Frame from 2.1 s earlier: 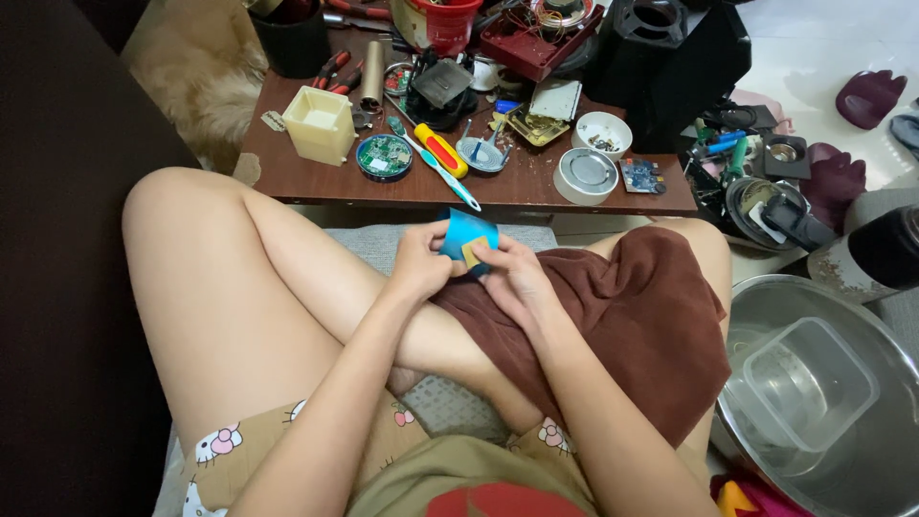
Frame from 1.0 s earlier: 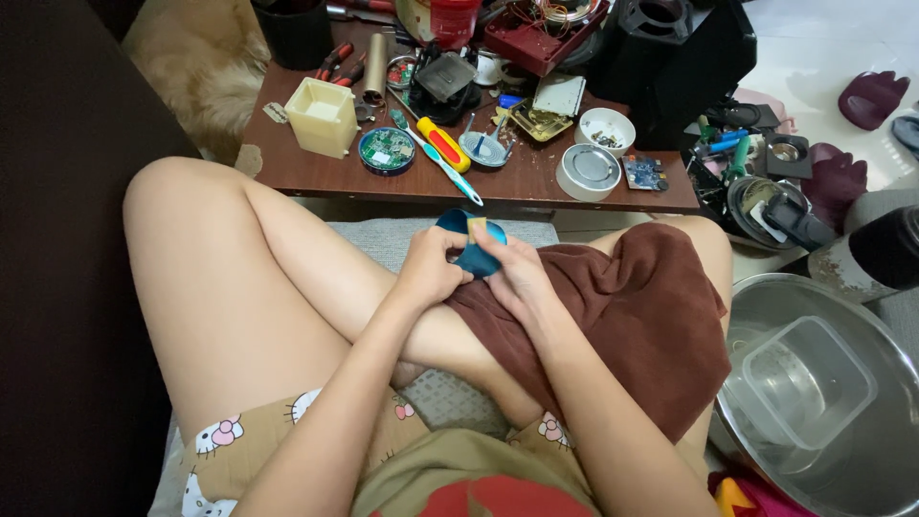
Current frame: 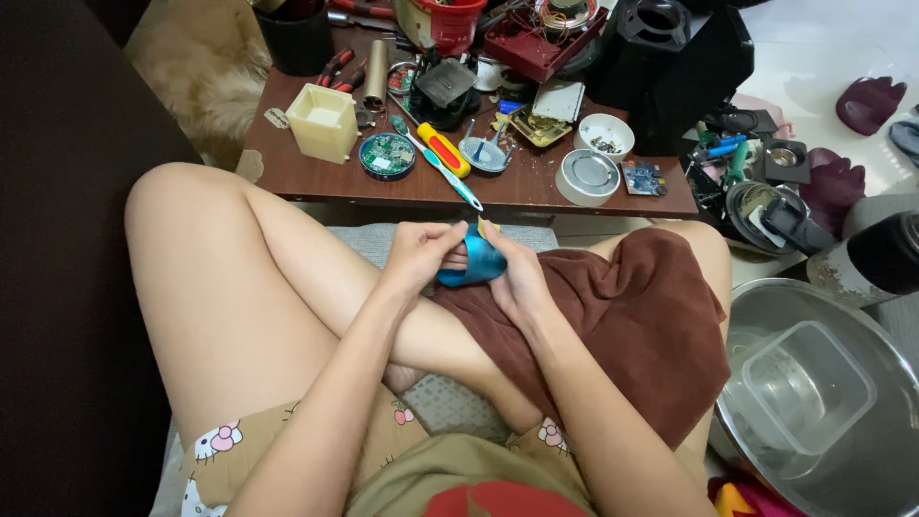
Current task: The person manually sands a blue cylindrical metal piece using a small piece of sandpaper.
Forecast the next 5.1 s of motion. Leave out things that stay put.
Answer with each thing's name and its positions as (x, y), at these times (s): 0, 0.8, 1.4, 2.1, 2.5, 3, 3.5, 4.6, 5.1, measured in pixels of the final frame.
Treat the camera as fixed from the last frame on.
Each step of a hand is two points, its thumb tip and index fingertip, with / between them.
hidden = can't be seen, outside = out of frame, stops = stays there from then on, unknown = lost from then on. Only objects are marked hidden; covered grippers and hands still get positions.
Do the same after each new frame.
small yellow sandpaper piece: (482, 227) (496, 224) (489, 234) (481, 237) (470, 247) (471, 240) (476, 239) (469, 234) (470, 235)
left hand: (461, 223)/(466, 241) (471, 239)/(476, 243) (488, 273)/(490, 265) (474, 224)/(470, 249) (463, 213)/(463, 243) (463, 215)/(476, 240) (462, 213)/(465, 242) (462, 212)/(458, 249) (463, 212)/(472, 245)
right hand: (493, 226)/(479, 228) (506, 223)/(490, 225) (497, 231)/(488, 232) (488, 236)/(487, 238) (476, 242)/(468, 234) (479, 234)/(469, 233) (482, 236)/(470, 231) (478, 235)/(466, 234) (475, 232)/(467, 236)

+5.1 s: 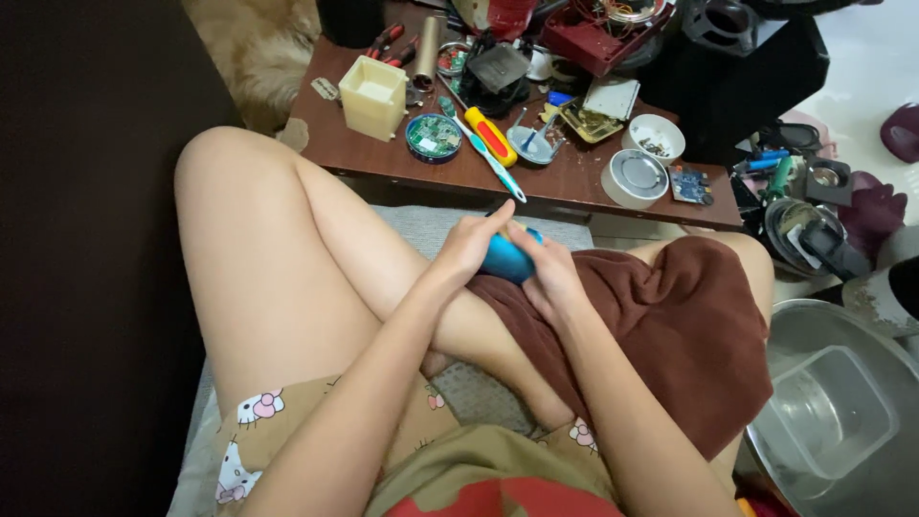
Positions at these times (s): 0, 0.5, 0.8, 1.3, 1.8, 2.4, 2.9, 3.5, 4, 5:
small yellow sandpaper piece: (510, 230) (499, 237) (499, 243) (510, 222) (506, 229) (510, 224) (509, 233) (532, 225) (521, 235) (529, 217)
left hand: (508, 206)/(510, 241) (501, 195)/(504, 235) (507, 201)/(501, 240) (503, 199)/(505, 237) (502, 199)/(507, 234) (502, 198)/(503, 238) (494, 191)/(506, 220) (518, 210)/(500, 252) (511, 204)/(509, 241) (514, 218)/(514, 234)
right hand: (517, 228)/(506, 231) (507, 237)/(501, 234) (498, 246)/(497, 241) (517, 230)/(502, 230) (510, 237)/(506, 238) (516, 234)/(509, 230) (513, 237)/(511, 229) (536, 226)/(524, 222) (526, 235)/(521, 226) (535, 222)/(520, 231)

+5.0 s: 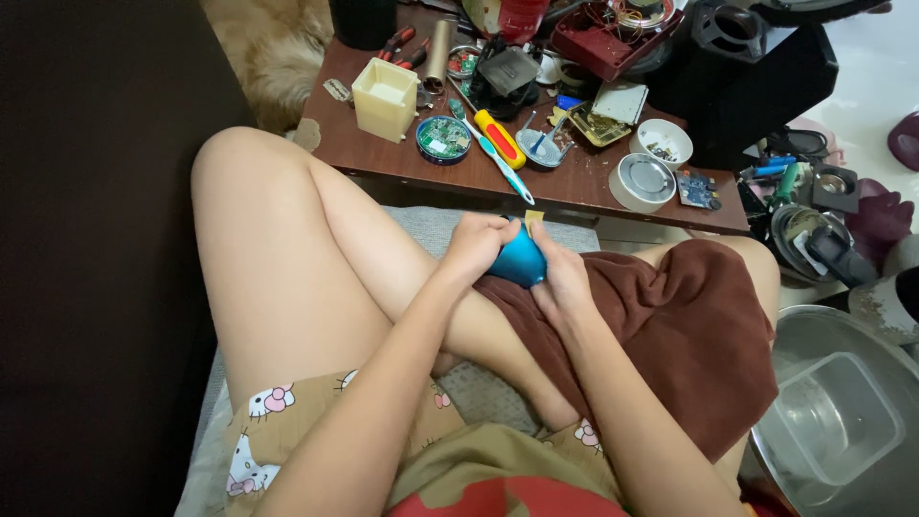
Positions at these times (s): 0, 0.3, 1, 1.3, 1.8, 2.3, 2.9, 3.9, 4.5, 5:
small yellow sandpaper piece: (534, 221) (518, 243) (526, 242) (517, 242) (530, 229) (516, 244) (526, 228) (544, 219) (531, 234) (529, 232)
left hand: (519, 222)/(518, 237) (505, 216)/(511, 230) (503, 203)/(501, 231) (504, 197)/(498, 242) (510, 204)/(504, 245) (496, 197)/(494, 238) (505, 196)/(513, 235) (528, 235)/(525, 238) (512, 219)/(509, 226) (512, 213)/(512, 226)
right hand: (540, 226)/(525, 234) (522, 239)/(517, 233) (527, 240)/(517, 234) (522, 243)/(513, 241) (535, 230)/(519, 235) (519, 245)/(511, 240) (527, 236)/(515, 231) (549, 222)/(530, 222) (530, 237)/(518, 234) (528, 235)/(516, 234)

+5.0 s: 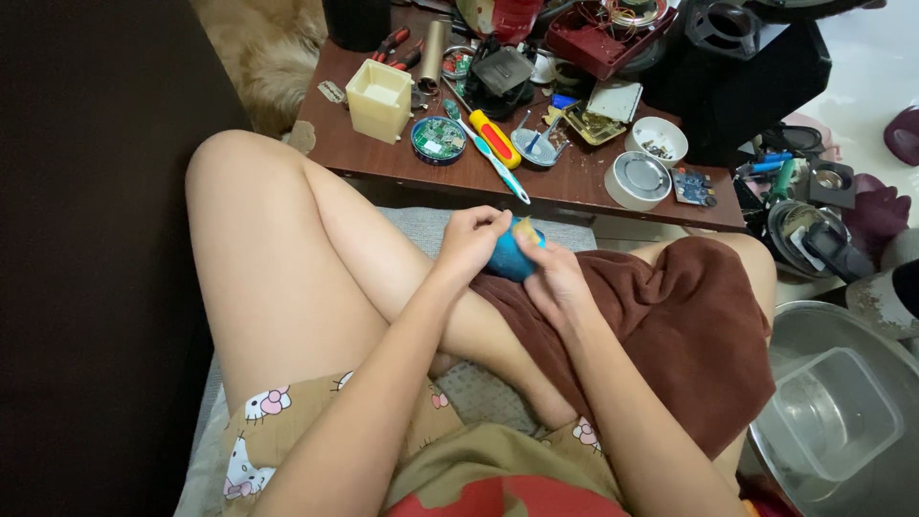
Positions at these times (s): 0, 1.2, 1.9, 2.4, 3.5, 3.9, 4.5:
small yellow sandpaper piece: (526, 231) (532, 222) (520, 247) (508, 248) (510, 241) (516, 256) (518, 257)
left hand: (508, 212)/(509, 225) (525, 231)/(522, 234) (515, 224)/(504, 218) (509, 219)/(504, 213) (511, 225)/(481, 199) (520, 248)/(486, 201) (519, 239)/(483, 199)
right hand: (525, 234)/(512, 233) (534, 232)/(519, 228) (511, 252)/(510, 233) (521, 239)/(516, 226) (547, 219)/(521, 219) (549, 220)/(527, 220) (545, 222)/(518, 223)

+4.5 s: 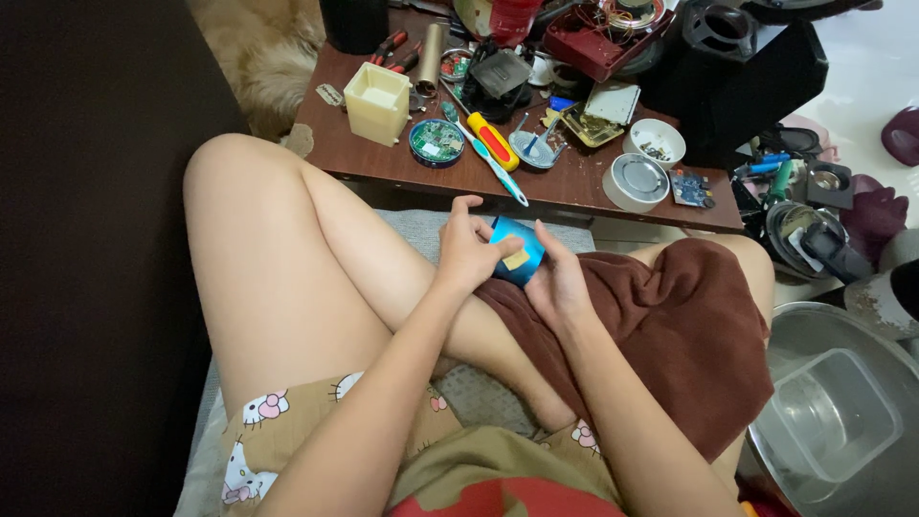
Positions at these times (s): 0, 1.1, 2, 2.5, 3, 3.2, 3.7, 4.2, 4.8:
blue metal cylinder: (515, 251) (497, 251) (503, 249) (495, 240) (501, 238) (495, 235) (494, 233) (500, 234) (512, 247)
small yellow sandpaper piece: (515, 258) (501, 233) (509, 228) (497, 226) (499, 227) (487, 231) (494, 236) (493, 232) (510, 221)
left hand: (516, 241)/(481, 200) (507, 222)/(475, 215) (474, 193)/(510, 225) (460, 180)/(506, 209) (465, 180)/(511, 215) (458, 178)/(502, 212) (460, 174)/(513, 210) (470, 177)/(515, 222) (494, 186)/(519, 218)
right hand: (542, 223)/(516, 225) (518, 238)/(552, 217) (474, 275)/(497, 228) (476, 276)/(485, 232) (487, 269)/(489, 231) (481, 274)/(478, 238) (488, 272)/(486, 238) (490, 270)/(485, 238) (495, 266)/(498, 233)

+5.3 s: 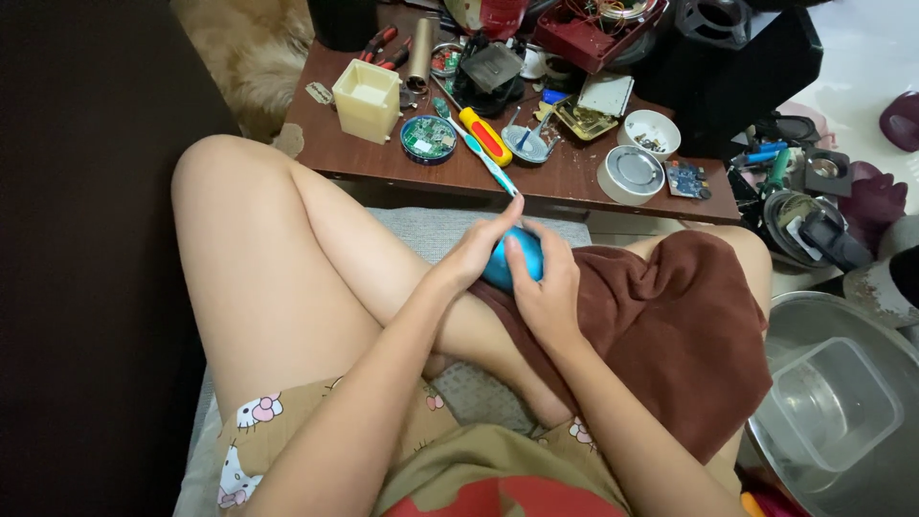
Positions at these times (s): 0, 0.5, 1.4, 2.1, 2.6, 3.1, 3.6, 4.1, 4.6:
blue metal cylinder: (513, 257) (501, 250) (490, 225) (485, 230) (497, 242) (503, 252) (504, 257) stops
small yellow sandpaper piece: (504, 227) (506, 236) hidden hidden (487, 242) (500, 228) (507, 224) stops
left hand: (516, 201)/(527, 240) (490, 192)/(499, 230) (479, 205)/(485, 224) (482, 204)/(475, 219) (476, 190)/(484, 236) (484, 191)/(491, 233) (493, 197)/(493, 245) stops
right hand: (512, 245)/(525, 223) (506, 250)/(511, 235) (483, 276)/(508, 266) (510, 264)/(518, 263) (489, 256)/(488, 240) (500, 242)/(501, 225) (506, 241)/(509, 221) (509, 242)/(510, 221) (515, 244)/(515, 230)

